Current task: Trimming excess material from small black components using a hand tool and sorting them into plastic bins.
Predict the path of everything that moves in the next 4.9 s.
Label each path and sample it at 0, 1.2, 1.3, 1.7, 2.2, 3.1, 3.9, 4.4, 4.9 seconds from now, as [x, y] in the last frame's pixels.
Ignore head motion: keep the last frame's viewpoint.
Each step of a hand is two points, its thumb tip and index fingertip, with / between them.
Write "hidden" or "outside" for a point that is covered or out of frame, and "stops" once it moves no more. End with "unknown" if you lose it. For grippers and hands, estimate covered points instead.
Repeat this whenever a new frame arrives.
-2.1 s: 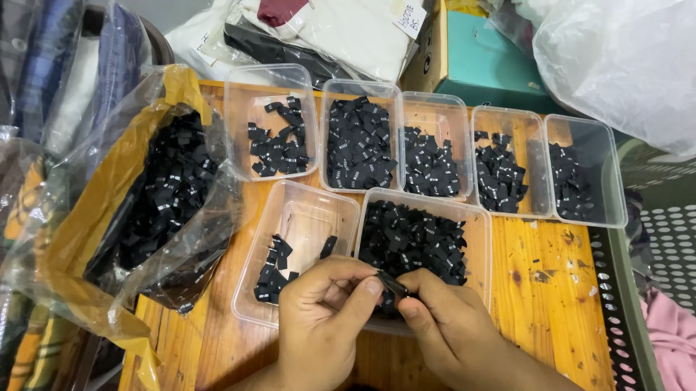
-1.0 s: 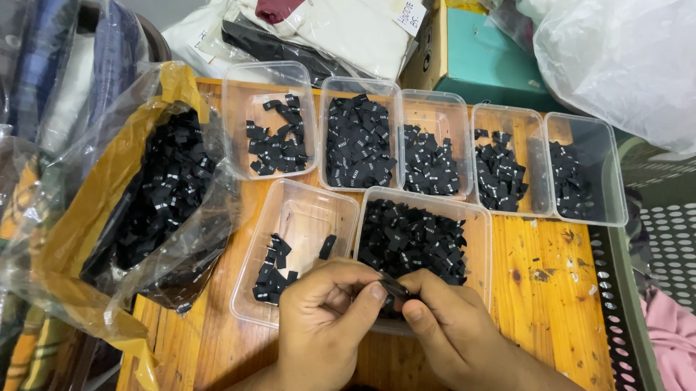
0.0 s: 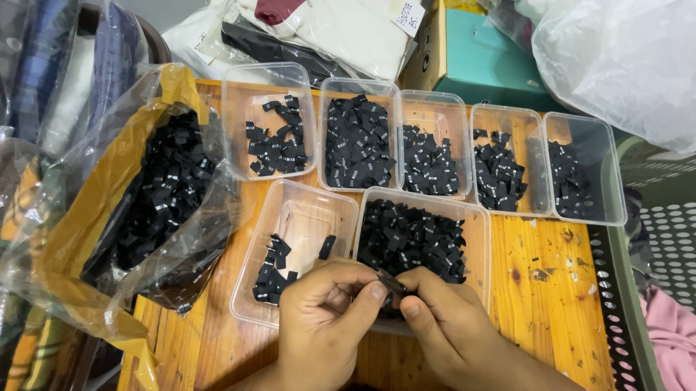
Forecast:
black thread snips: [396, 286] [439, 278] [444, 271] [453, 227] [419, 161] [411, 270] [404, 292] [388, 298] [382, 289]
small black fabric label: [380, 278] [402, 295] [406, 294] hidden hidden hidden hidden hidden hidden
left hand: [381, 286]/[379, 284] [406, 305]/[401, 274] [413, 314]/[397, 270] [336, 287]/[320, 245] [319, 299]/[290, 262] [323, 296]/[298, 263] [326, 289]/[308, 270] [311, 288]/[294, 274] [307, 289]/[289, 272]
right hand: [407, 302]/[390, 303] [415, 290]/[417, 300] [420, 286]/[419, 292] [425, 229]/[421, 222] [403, 170]/[405, 143] [410, 274]/[396, 252] [400, 305]/[387, 293] [387, 314]/[375, 293] [396, 296]/[375, 288]

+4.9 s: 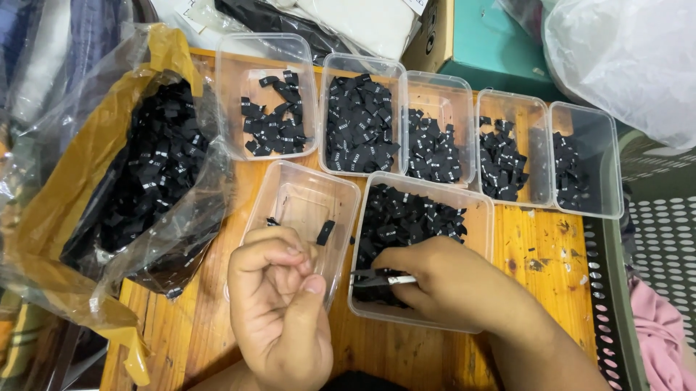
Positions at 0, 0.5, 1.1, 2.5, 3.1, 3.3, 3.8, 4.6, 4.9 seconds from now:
black thread snips: [385, 278] [398, 278] [408, 265] [446, 236] [432, 238] [462, 221] [459, 225] [465, 219] [467, 211]
small black fabric label: hidden hidden hidden hidden [335, 214] [335, 214] [335, 214] [336, 224] [382, 251]
left hand: [315, 279]/[296, 260] [329, 272]/[321, 262] [333, 273]/[325, 265] [392, 267]/[400, 263] [373, 264]/[372, 256] [357, 247]/[367, 233] [296, 235]/[325, 214] [318, 227]/[335, 212] [370, 259]/[375, 245]
right hand: [399, 286]/[377, 277] [402, 289]/[389, 272] [393, 276]/[393, 273] [435, 248]/[426, 234] [420, 250]/[423, 249] [431, 239]/[432, 237] [425, 254]/[431, 253] [426, 249]/[434, 248] [432, 242]/[442, 241]

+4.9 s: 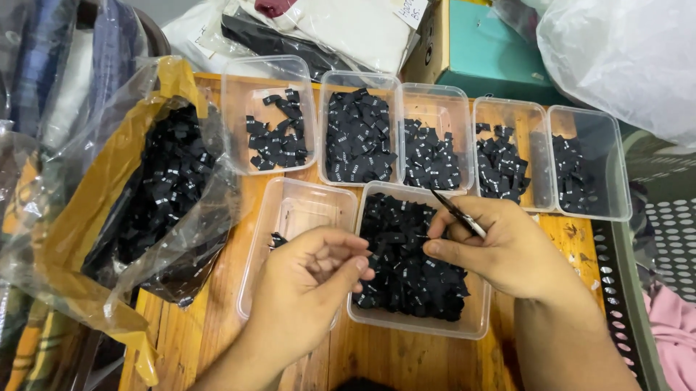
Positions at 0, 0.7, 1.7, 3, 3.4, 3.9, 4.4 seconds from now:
black thread snips: [459, 215] [430, 250] [444, 235] [449, 222] [443, 236] [440, 247] [395, 269]
small black fabric label: [368, 255] [382, 254] [390, 252] [389, 257] [387, 259] [378, 259] [351, 262]
left hand: [364, 264]/[368, 251] [378, 263]/[384, 247] [384, 272]/[384, 246] [384, 274]/[374, 249] [384, 275]/[374, 254] [377, 269]/[378, 258] [357, 266]/[356, 261]
right hand: [426, 247]/[436, 246] [389, 265]/[400, 259] [404, 253]/[405, 252] [417, 243]/[406, 244] [406, 261]/[405, 259] [408, 258]/[403, 246] [397, 283]/[388, 276]

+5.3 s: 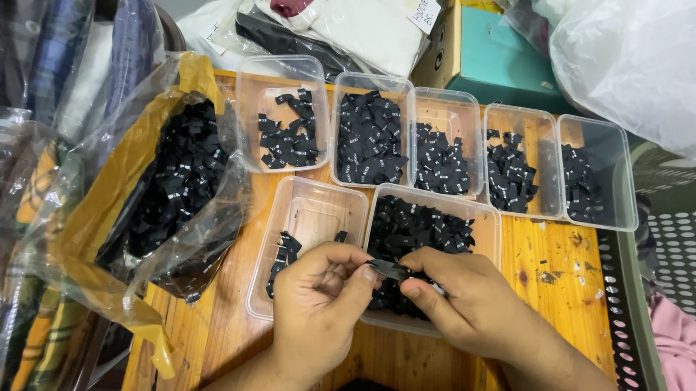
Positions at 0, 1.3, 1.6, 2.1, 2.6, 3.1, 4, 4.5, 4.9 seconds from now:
black thread snips: [405, 274] [433, 265] [439, 265] [440, 272] [439, 266] [439, 268] [402, 273] stops
small black fabric label: [373, 265] [384, 262] [396, 270] [401, 281] [394, 275] [399, 270] [376, 261] stops
left hand: [369, 270]/[371, 262] [376, 267]/[372, 255] [386, 275]/[378, 267] [401, 284]/[400, 276] [388, 283]/[378, 279] [397, 287]/[394, 261] [368, 269]/[369, 260] stops
right hand: [408, 287]/[398, 279] [404, 281]/[404, 275] [404, 282]/[408, 276] [411, 287]/[413, 281] [405, 282]/[408, 278] [406, 283]/[413, 284] [410, 290]/[395, 272] [411, 289]/[397, 281] [410, 287]/[399, 281]

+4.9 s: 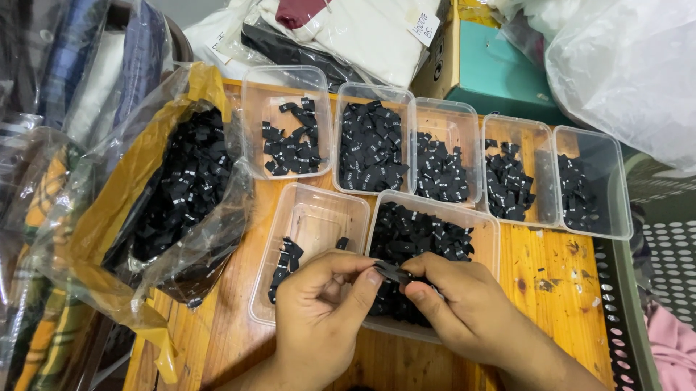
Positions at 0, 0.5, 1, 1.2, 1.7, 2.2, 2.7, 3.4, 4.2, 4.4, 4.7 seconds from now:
black thread snips: [405, 277] [405, 276] [406, 276] [405, 276] [406, 276] [406, 276] [407, 277] [462, 229] [472, 246] [473, 239] [478, 239]
small black fabric label: [382, 265] [382, 264] [383, 266] [383, 265] [383, 266] [383, 267] [383, 267] [379, 258] [370, 243] [321, 201] hidden
left hand: [375, 275]/[376, 266] [375, 275]/[376, 266] [374, 274]/[378, 267] [374, 272]/[378, 266] [374, 273]/[378, 267] [378, 275]/[377, 273] [378, 276]/[378, 274] [377, 266]/[385, 253] [349, 257]/[373, 238] [299, 231]/[326, 185] [292, 186]/[305, 126]
right hand: [412, 291]/[401, 285] [412, 291]/[401, 283] [411, 289]/[401, 284] [411, 290]/[401, 283] [411, 288]/[403, 283] [412, 289]/[402, 280] [410, 290]/[402, 282] [470, 250]/[441, 242] [449, 251]/[440, 244] [453, 244]/[444, 237] [456, 245]/[445, 235]

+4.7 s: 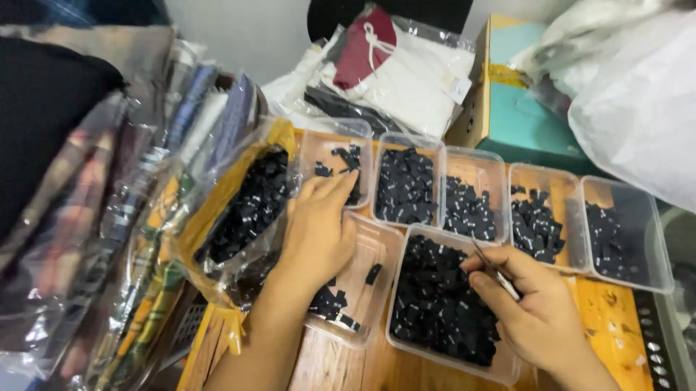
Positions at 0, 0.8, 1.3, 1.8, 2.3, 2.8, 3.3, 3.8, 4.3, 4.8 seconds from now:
black thread snips: [495, 273] [523, 274] [534, 276] [587, 267] [550, 290] [507, 308] [510, 300] [510, 305] [462, 304] [450, 304]
small black fabric label: hidden hidden hidden hidden [459, 314] [461, 310] [455, 294] [467, 300] [444, 292] [431, 291]
left hand: [342, 218]/[355, 174] [326, 284]/[343, 245] [365, 327]/[350, 273] [428, 321]/[420, 298] [459, 321]/[459, 314] [467, 326]/[469, 321] [461, 304]/[469, 307] [469, 309]/[471, 297] [440, 299]/[448, 293] [430, 298]/[433, 293]
right hand: [475, 276]/[467, 268] [504, 276]/[491, 266] [526, 280]/[510, 265] [565, 257]/[562, 254] [517, 290]/[509, 281] [474, 311]/[473, 313] [475, 307]/[470, 297] [474, 305]/[469, 306] [464, 314]/[449, 303] [457, 317]/[436, 308]

